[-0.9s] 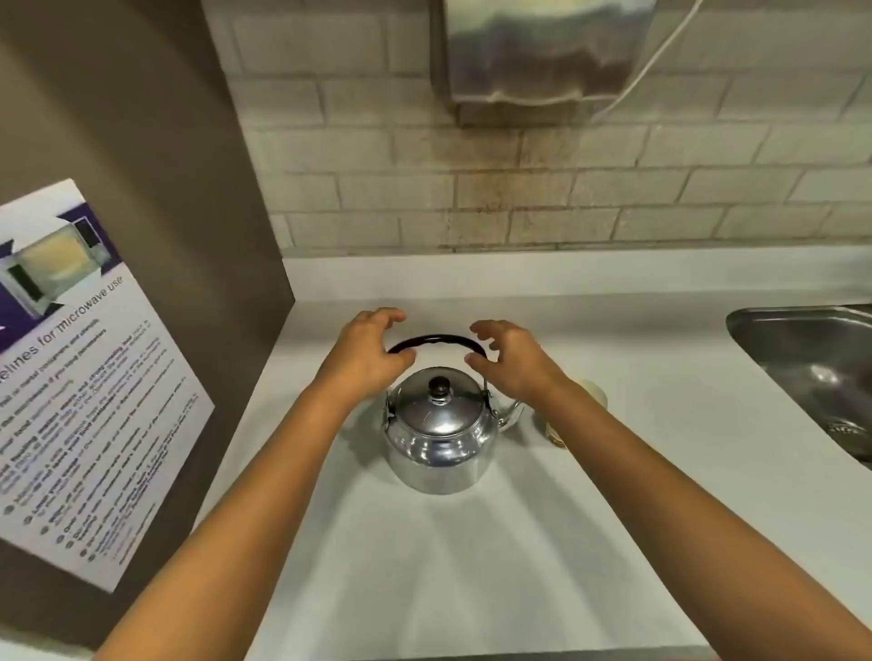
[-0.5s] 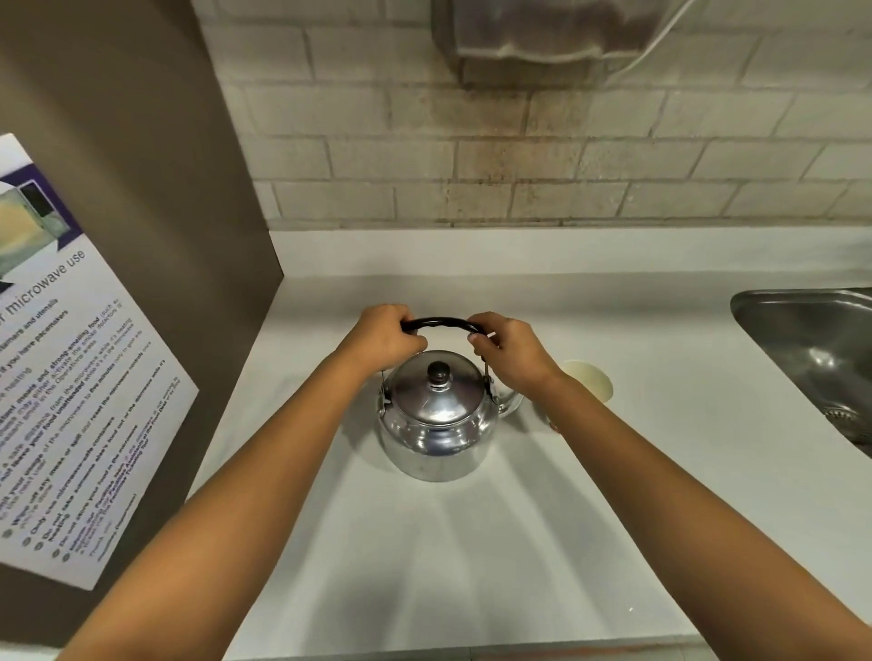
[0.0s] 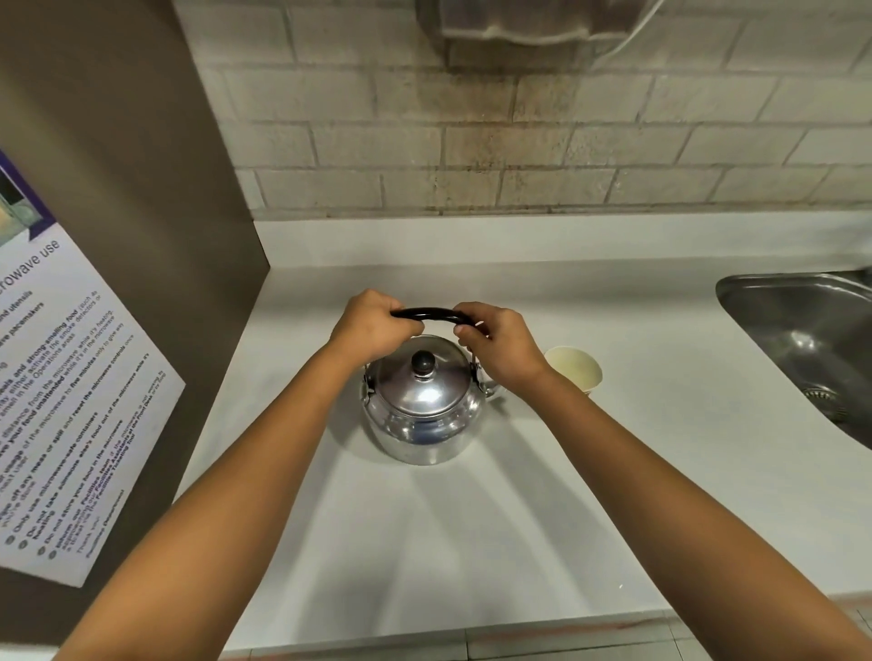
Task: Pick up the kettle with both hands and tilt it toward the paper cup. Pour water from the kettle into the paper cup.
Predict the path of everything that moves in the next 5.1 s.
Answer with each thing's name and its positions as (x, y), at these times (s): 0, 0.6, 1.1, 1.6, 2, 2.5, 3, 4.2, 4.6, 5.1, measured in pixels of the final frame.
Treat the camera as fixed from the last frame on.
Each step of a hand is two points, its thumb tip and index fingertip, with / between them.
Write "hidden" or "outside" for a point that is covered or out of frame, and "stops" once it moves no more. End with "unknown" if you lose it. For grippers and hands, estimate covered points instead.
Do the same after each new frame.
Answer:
silver kettle with black handle: (424, 398) (403, 370) (435, 358) (472, 363) (478, 354) (484, 343) (485, 335) stops
left hand: (417, 329)/(408, 336) (397, 291)/(387, 303) (425, 285)/(418, 294) (473, 290)/(470, 302) (501, 285)/(499, 293) (523, 273)/(521, 277) (525, 262)/(520, 262) (530, 256)/(523, 259) stops
right hand: (456, 326)/(447, 311) (450, 353)/(461, 311) (453, 397)/(490, 340) (478, 403)/(506, 358) (480, 396)/(507, 357) (480, 380)/(507, 349) (479, 370)/(506, 342) (480, 362)/(505, 337) stops

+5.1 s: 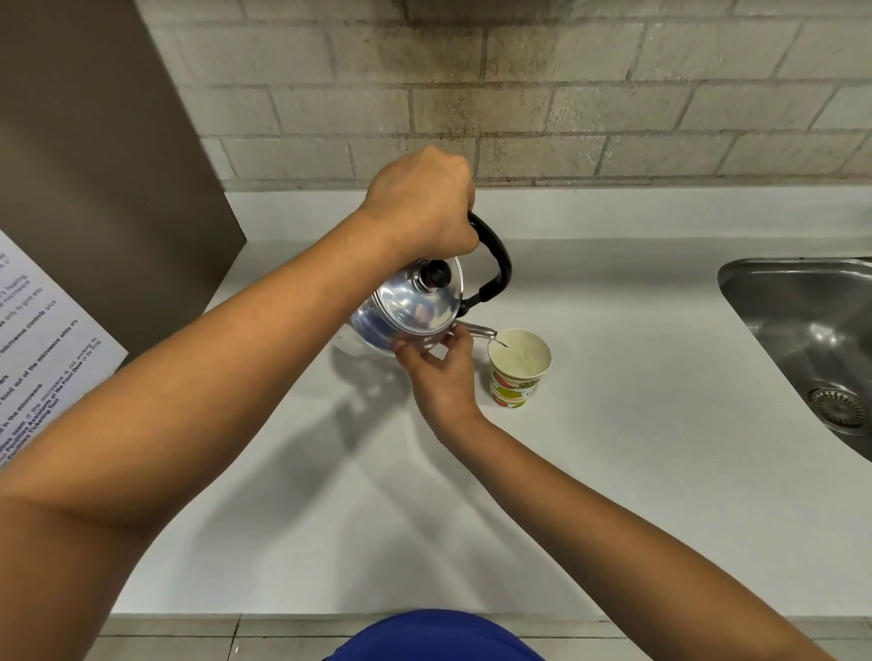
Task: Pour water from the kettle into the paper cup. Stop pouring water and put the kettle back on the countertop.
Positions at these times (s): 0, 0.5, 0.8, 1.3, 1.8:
silver kettle with black handle: (406, 307) (406, 306) (408, 306) (392, 311) (369, 348)
left hand: (454, 226)/(449, 229) (455, 225)/(451, 226) (455, 225)/(449, 228) (426, 234)/(422, 239) (367, 279)/(357, 288)
right hand: (400, 338)/(439, 315) (399, 339)/(437, 315) (399, 338)/(435, 316) (392, 351)/(439, 321) (376, 389)/(423, 347)

